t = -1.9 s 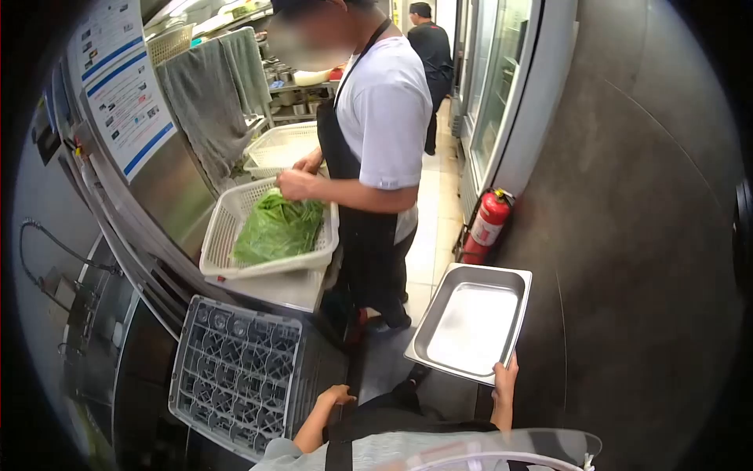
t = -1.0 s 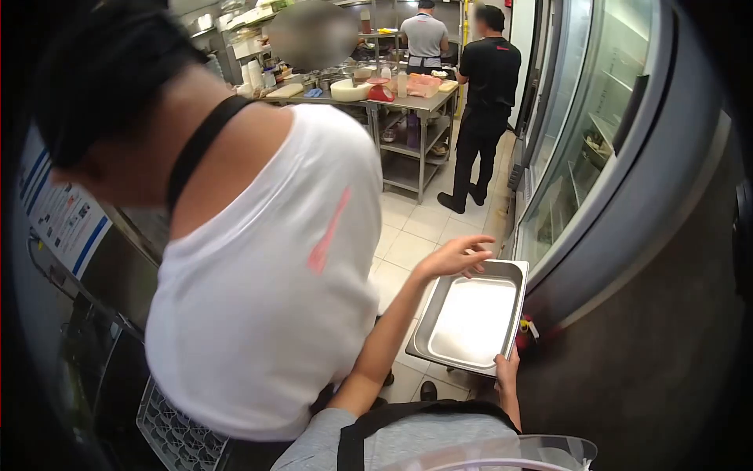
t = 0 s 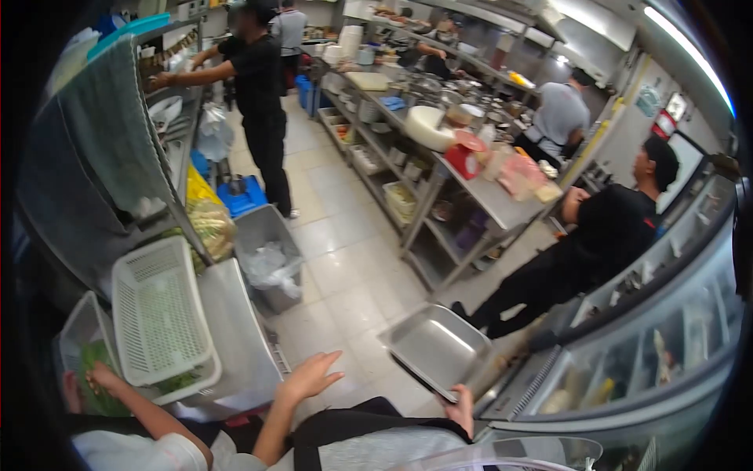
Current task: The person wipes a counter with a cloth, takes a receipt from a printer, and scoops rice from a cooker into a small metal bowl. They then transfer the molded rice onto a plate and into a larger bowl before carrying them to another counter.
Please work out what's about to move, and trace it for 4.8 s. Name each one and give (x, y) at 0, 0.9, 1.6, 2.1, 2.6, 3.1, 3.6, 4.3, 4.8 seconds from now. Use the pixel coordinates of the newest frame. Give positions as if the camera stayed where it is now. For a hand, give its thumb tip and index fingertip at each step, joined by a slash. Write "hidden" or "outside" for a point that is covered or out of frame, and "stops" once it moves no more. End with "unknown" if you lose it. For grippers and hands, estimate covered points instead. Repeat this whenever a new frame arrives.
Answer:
rectangular steel pan: (437, 350) (329, 156) (247, 157) (200, 147) hidden hidden hidden hidden hidden
left hand: (343, 376)/(339, 355) (330, 149)/(321, 156) (241, 173)/(241, 179) (202, 158)/(198, 162) (168, 147)/(167, 160) (232, 116)/(224, 125) (279, 118)/(276, 126) (255, 105)/(253, 110) (229, 70)/(227, 72)
right hand: (453, 389)/(454, 386) (376, 148)/(366, 153) (357, 154)/(354, 160) (350, 149)/(349, 155) (356, 140)/(354, 146) (326, 115)/(324, 118) (278, 90)/(276, 94) (298, 101)/(300, 102) (211, 70)/(208, 68)

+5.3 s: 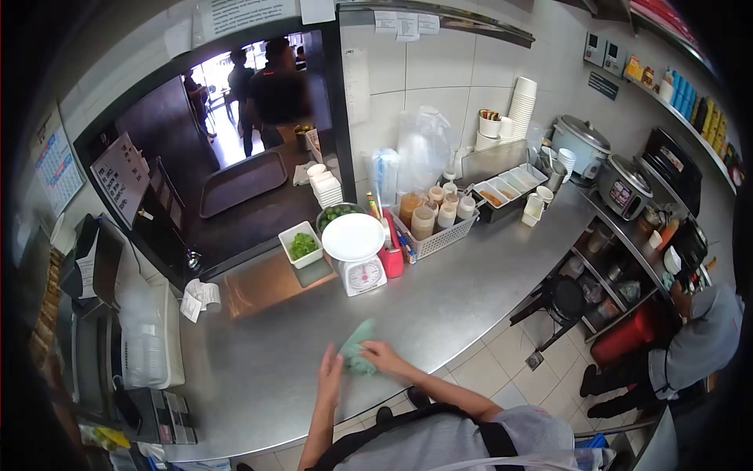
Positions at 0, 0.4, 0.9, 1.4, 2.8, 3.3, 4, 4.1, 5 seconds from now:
green cloth: (359, 351) (396, 334) (339, 352) (336, 443) hidden hidden hidden hidden (261, 377)
left hand: (338, 355)/(338, 347) (383, 320)/(385, 317) (376, 393)/(347, 383) (337, 464)/(325, 451) outside unknown
right hand: (361, 351)/(362, 349) (406, 291)/(403, 287) (346, 375)/(332, 354) (335, 458)/(321, 457) outside unknown

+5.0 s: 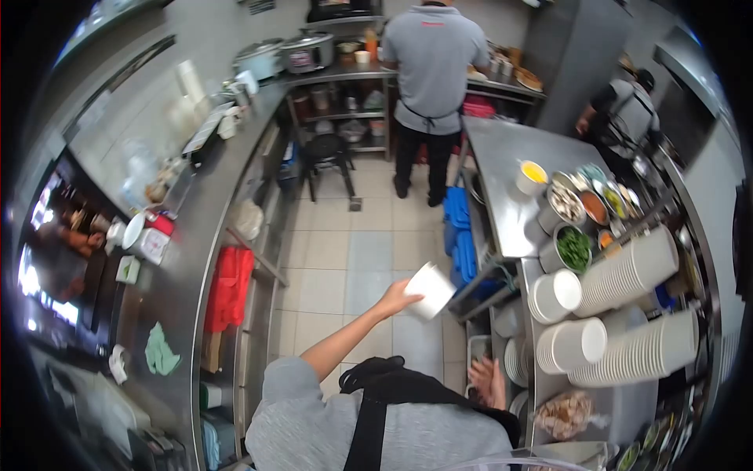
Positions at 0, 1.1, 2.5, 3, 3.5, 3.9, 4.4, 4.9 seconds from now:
green cloth: (160, 351) (160, 351) (160, 351) (160, 351) (160, 351) (160, 351) (158, 349) (194, 262)
white paper bowl: (428, 291) (298, 382) (225, 152) (235, 134) (226, 141) stops
large white plate: hidden hidden (314, 131) (264, 104) stops
left hand: (423, 297)/(422, 288) (302, 382)/(289, 376) (229, 155)/(229, 151) (238, 135)/(239, 134) (220, 139)/(211, 136) (205, 174)/(198, 175) (162, 331)/(147, 337) (204, 229)/(201, 239)
right hand: (499, 361)/(482, 360) (505, 361)/(497, 361) (326, 142)/(326, 144) (275, 107)/(275, 109) (269, 111)/(271, 118) (274, 123)/(275, 131) (239, 170)/(246, 176) (229, 186)/(236, 194)

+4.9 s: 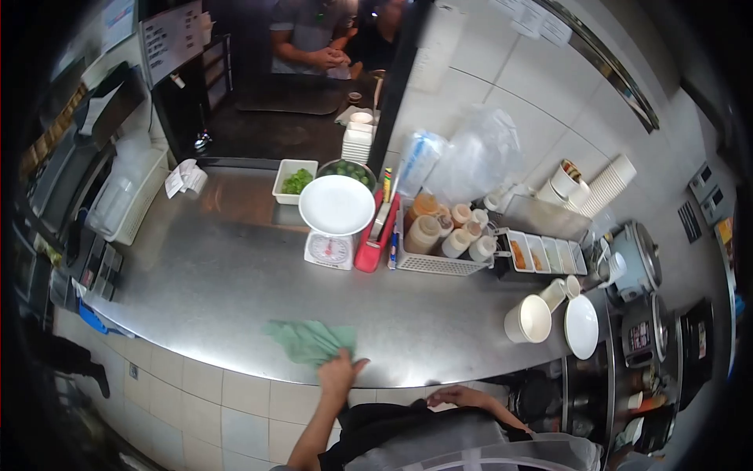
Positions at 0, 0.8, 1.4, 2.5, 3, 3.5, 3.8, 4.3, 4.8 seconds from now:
green cloth: (312, 341) (622, 366) (600, 314) stops
large white plate: (581, 326) (581, 326) (582, 327) (589, 316) (593, 313) (602, 311) (607, 310) (604, 309) (601, 307)
steel lid of blue rice cooker: (646, 253) (646, 253) (646, 253) (646, 253) (646, 253) (646, 256) (648, 256) (656, 265) (658, 273)
left hand: (362, 362)/(343, 361) (561, 383)/(568, 377) (578, 350)/(581, 346) (589, 343)/(592, 341) (604, 334)/(601, 326) (615, 331)/(611, 319) (620, 329)/(617, 317) (618, 321)/(615, 308) (618, 319)/(614, 308)
right hand: (438, 395)/(427, 401) (627, 366)/(622, 360) (599, 308)/(601, 301) (620, 297)/(625, 291) (671, 278)/(671, 277) (653, 250)/(656, 249) (656, 249)/(660, 245) (667, 261)/(667, 265) (660, 285)/(656, 284)

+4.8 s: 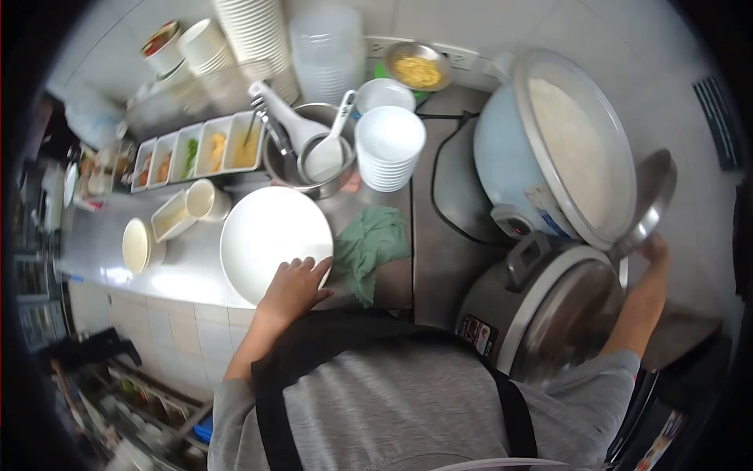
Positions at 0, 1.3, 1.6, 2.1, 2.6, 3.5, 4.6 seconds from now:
large white plate: (277, 246) (254, 250) stops
left hand: (330, 294)/(327, 261) (293, 294)/(288, 270) (218, 308)/(213, 287) (115, 350)/(109, 341) (80, 329)/(77, 323) (38, 221)/(32, 213) unknown
right hand: (642, 232)/(634, 226) (641, 130)/(668, 120) unknown

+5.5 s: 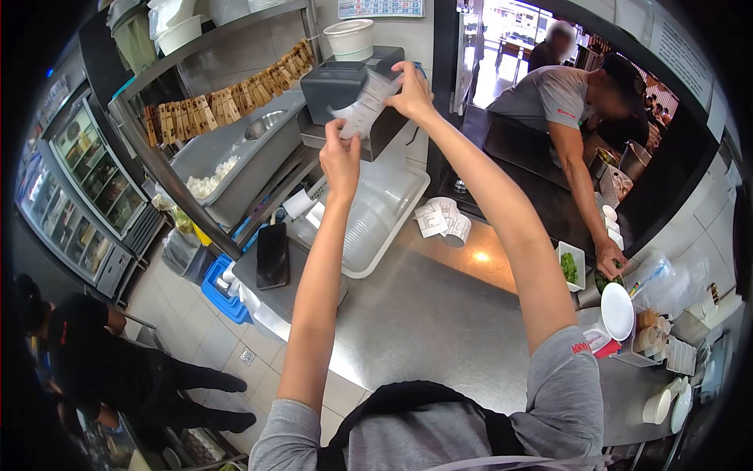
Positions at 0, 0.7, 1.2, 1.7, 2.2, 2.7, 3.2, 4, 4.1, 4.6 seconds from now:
long paper receipt: (365, 106) (361, 119) (378, 94) stops
white order slip: (315, 215) (315, 215) (315, 215) (315, 215) (320, 220) (390, 288) outside (628, 462) (631, 460) (646, 427)
curled white order slip: (298, 204) (298, 204) (298, 204) (298, 204) (304, 200) (313, 192) (555, 440) (625, 432) (628, 433) (642, 415)
left hand: (358, 135)/(344, 126) (351, 133)/(334, 116) (364, 119)/(359, 106) (312, 158)/(313, 146) (299, 206)/(302, 188) (305, 201)/(316, 177) (555, 443)/(555, 441) (622, 439)/(625, 434) (623, 442)/(627, 437) (637, 423)/(639, 419)
right hand: (385, 99)/(392, 71) (376, 97)/(361, 96) (397, 74)/(395, 72) (421, 107)/(418, 84) (329, 232)/(330, 216) (400, 292)/(400, 286) (558, 467)/(570, 455) (626, 463)/(634, 453) (633, 458)/(640, 446) (639, 430)/(640, 427)

